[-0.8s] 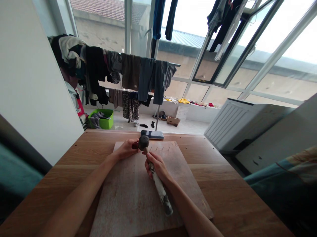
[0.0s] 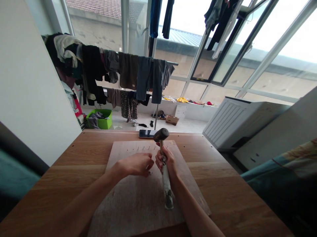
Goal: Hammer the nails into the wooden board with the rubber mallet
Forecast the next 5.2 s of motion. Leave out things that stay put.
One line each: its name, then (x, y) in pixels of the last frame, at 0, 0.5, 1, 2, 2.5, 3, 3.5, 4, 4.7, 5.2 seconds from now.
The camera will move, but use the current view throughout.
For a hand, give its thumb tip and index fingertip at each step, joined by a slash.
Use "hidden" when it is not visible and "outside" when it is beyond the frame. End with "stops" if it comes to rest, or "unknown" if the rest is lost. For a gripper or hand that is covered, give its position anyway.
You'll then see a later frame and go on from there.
rubber mallet with worn white handle: (164, 167) (165, 168) (163, 168) (145, 171) (150, 170) (155, 167) (152, 168) (144, 167) (139, 171) (139, 173)
small metal nail: (150, 172) (141, 159) (134, 147) hidden hidden hidden (133, 148) (133, 148) hidden hidden
small metal nail: hidden (143, 165) (143, 165) (143, 165) (143, 165) (142, 165) (134, 156) (127, 148) hidden hidden
left hand: (147, 174)/(148, 172) (138, 148)/(141, 145) (135, 148)/(134, 146) (134, 149)/(134, 150) (135, 150)/(133, 146) (138, 167)/(139, 166) (125, 149)/(128, 147) (128, 149)/(128, 148) (127, 150)/(129, 150) (126, 150)/(126, 151)
right hand: (163, 146)/(158, 144) (162, 147)/(156, 144) (159, 147)/(153, 146) (139, 151)/(135, 150) (146, 148)/(141, 147) (153, 146)/(149, 144) (150, 147)/(145, 146) (140, 145)/(135, 144) (132, 151)/(128, 150) (131, 152)/(127, 152)

